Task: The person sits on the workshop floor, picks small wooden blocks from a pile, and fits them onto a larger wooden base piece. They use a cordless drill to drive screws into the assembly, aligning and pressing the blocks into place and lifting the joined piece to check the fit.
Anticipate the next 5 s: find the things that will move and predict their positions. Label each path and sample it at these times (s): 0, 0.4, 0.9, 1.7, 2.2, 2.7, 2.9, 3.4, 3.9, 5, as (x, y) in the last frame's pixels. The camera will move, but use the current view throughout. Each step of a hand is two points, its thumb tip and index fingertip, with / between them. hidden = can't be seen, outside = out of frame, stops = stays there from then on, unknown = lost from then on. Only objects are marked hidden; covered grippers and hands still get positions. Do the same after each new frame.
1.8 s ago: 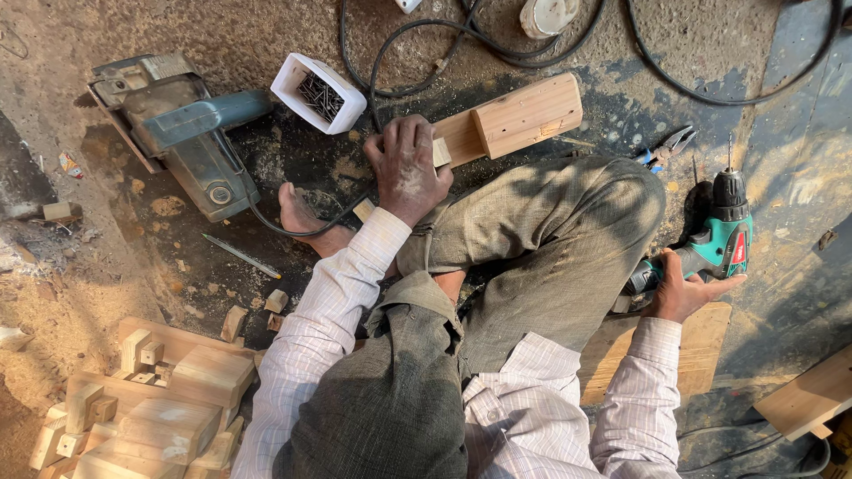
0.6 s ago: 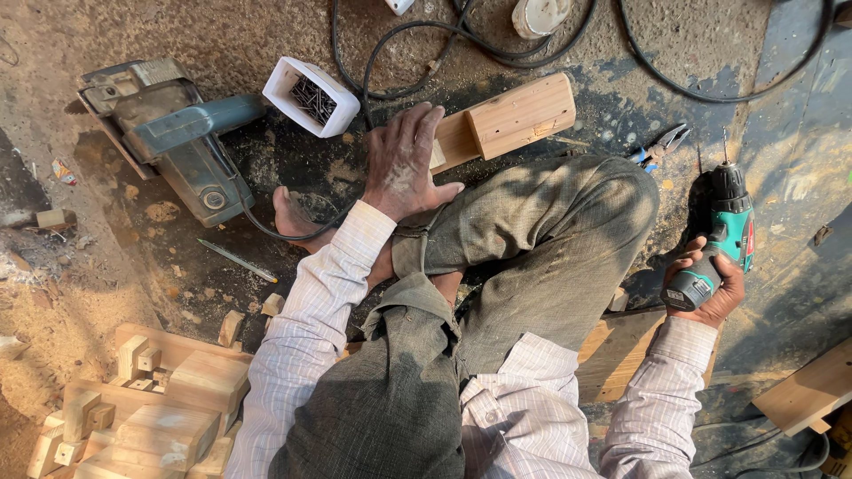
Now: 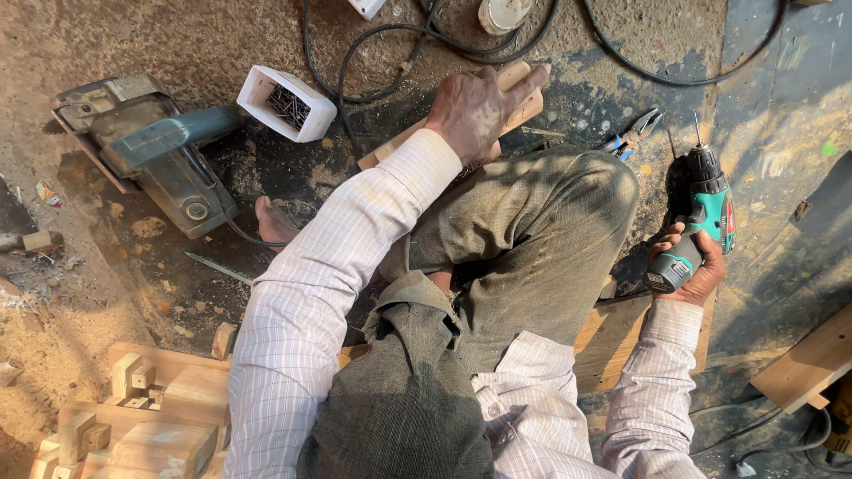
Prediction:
teal cordless drill: (704, 217) (711, 212) (709, 228) (709, 222) (846, 217) (751, 185) (685, 174) (585, 159) (538, 153) (507, 157)
wooden base plank with attached blocks: (459, 122) (443, 108) (434, 139) (424, 136) (425, 139) (416, 143) (417, 142) (418, 143) (415, 142) (410, 145)
small wooden cube: (436, 156) (450, 160) (453, 180) (452, 173) (464, 130) (464, 130) (465, 129) (465, 128) (463, 128) (456, 131)
left hand: (488, 147)/(541, 57) (464, 66)/outside (444, 90)/(369, 24) (410, 103)/(440, 79) (392, 173)/(388, 119) (469, 161)/(453, 96) (465, 141)/(458, 113) (460, 131)/(455, 122) stops
right hand: (707, 224)/(686, 206) (709, 225)/(699, 210) (716, 229)/(700, 201) (710, 232)/(705, 200) (823, 274)/(824, 214) (749, 236)/(733, 173) (671, 228)/(671, 162) (559, 195)/(592, 107) (521, 194)/(520, 134) (491, 200)/(492, 87)

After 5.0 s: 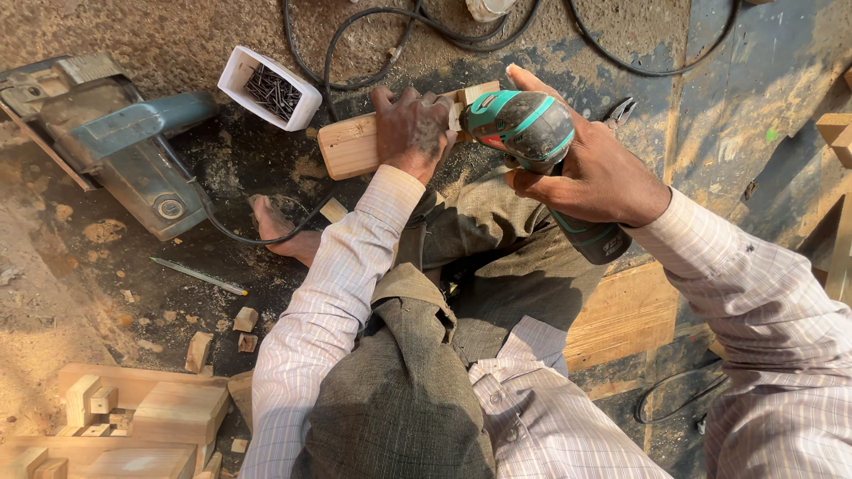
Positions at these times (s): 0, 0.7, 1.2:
right hand: (512, 180)/(515, 67) (526, 175)/(503, 77) (521, 176)/(494, 76)

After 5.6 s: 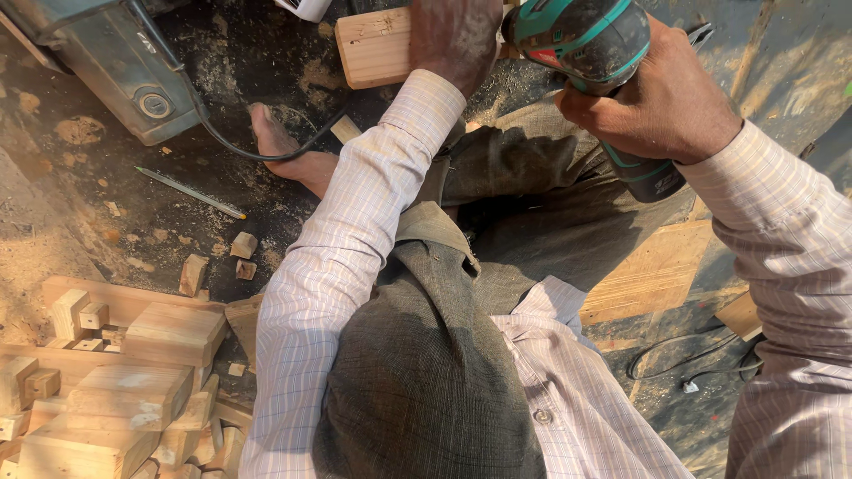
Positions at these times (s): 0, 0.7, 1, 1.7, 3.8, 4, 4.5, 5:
teal cordless drill: (588, 47) (597, 47) (642, 62) (616, 47) (576, 51) (581, 50) (589, 52) outside
right hand: (566, 105)/(564, 43) (579, 105)/outside (608, 121)/outside (584, 109)/outside (551, 101)/(556, 40) (554, 104)/(571, 5) (560, 112)/outside outside

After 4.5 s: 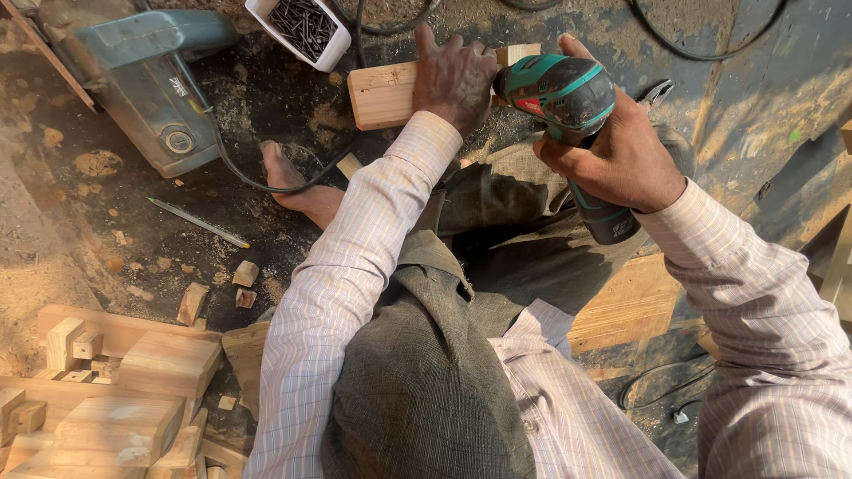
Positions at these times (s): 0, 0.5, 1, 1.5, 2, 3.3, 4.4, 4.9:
teal cordless drill: (564, 104) outside (805, 213) (752, 197) (743, 187) (808, 132) stops
small wooden cube: hidden (493, 79) (490, 40) (492, 119) (488, 159) (455, 83) (473, 79) (487, 100)
left hand: (486, 83)/(484, 73) (478, 82)/(481, 67) (499, 47)/(496, 14) (489, 131)/(487, 69) (500, 171)/(473, 130) (460, 110)/(449, 61) (471, 113)/(461, 54) (480, 134)/(478, 75)
right hand: (542, 151)/(564, 46) (792, 181)/(833, 91) (778, 197)/(766, 164) (735, 181)/(709, 161) (721, 183)/(694, 173) outside (581, 36)/outside (518, 136)/(505, 103)

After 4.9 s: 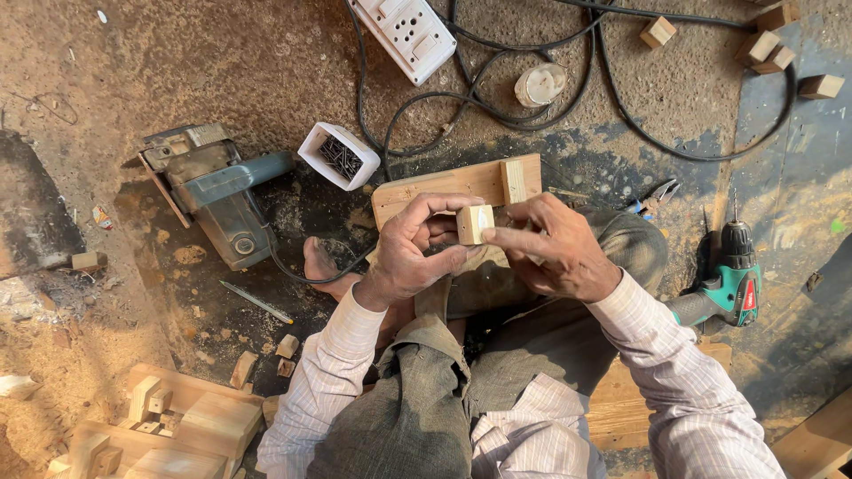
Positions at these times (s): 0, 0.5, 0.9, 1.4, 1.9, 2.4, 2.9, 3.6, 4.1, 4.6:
small wooden cube: (475, 224) (478, 227) (479, 231) (468, 221) (456, 219) stops
left hand: (469, 252)/(467, 202) (468, 257)/(469, 205) (468, 259)/(472, 211) (461, 251)/(460, 200) (451, 249)/(449, 200) (450, 245)/(447, 198) (451, 249)/(448, 200) stops
right hand: (509, 249)/(487, 229) (504, 269)/(482, 231) (503, 241)/(495, 196) (512, 257)/(512, 221) (518, 111)/(529, 74) (513, 107)/(530, 74) (555, 124)/(556, 100) (485, 261)/(472, 222) (472, 271)/(460, 224) (481, 243)/(487, 190)

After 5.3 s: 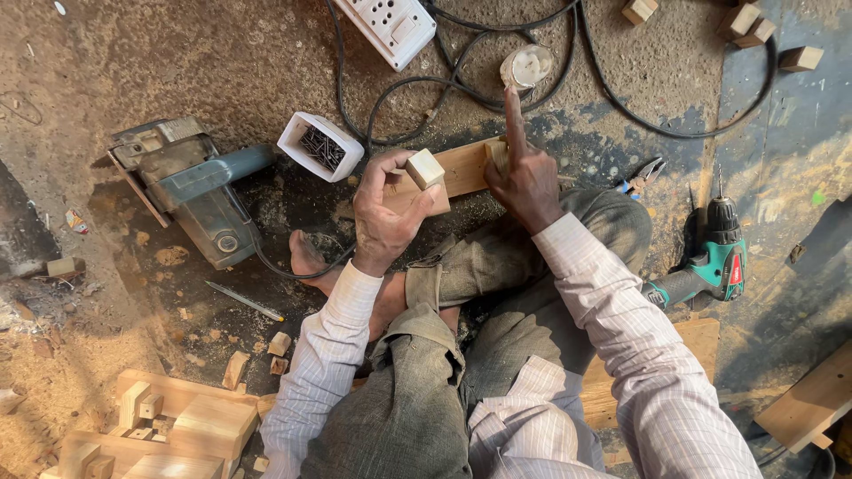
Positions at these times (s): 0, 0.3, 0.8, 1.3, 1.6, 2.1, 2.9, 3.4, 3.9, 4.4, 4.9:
wooden base plank with attached blocks: (453, 173) (451, 173) (445, 180) (445, 182) (445, 182) (444, 184) (447, 179) (465, 154) (471, 167) (479, 183) (479, 177)
small wooden cube: (425, 169) (424, 174) (440, 182) (476, 172) (482, 168) (486, 166) (480, 169) (478, 135) (434, 147) (439, 190) (436, 188)
left hand: (435, 191)/(410, 155) (434, 196)/(412, 162) (441, 202)/(425, 164) (470, 187)/(470, 157) (474, 174)/(474, 157) (477, 168)/(475, 135) (429, 223)/(422, 156) (473, 216)/(422, 174) (397, 186)/(349, 145) (424, 200)/(399, 190) (425, 197)/(398, 204)
right hand: (487, 156)/(520, 91) (495, 173)/(529, 107) (498, 160)/(528, 94) (509, 160)/(527, 93) (507, 159)/(527, 93) (505, 159)/(525, 94) (510, 159)/(533, 96) (473, 214)/(520, 164) (514, 189)/(516, 87) (488, 195)/(456, 97) (479, 184)/(461, 91)

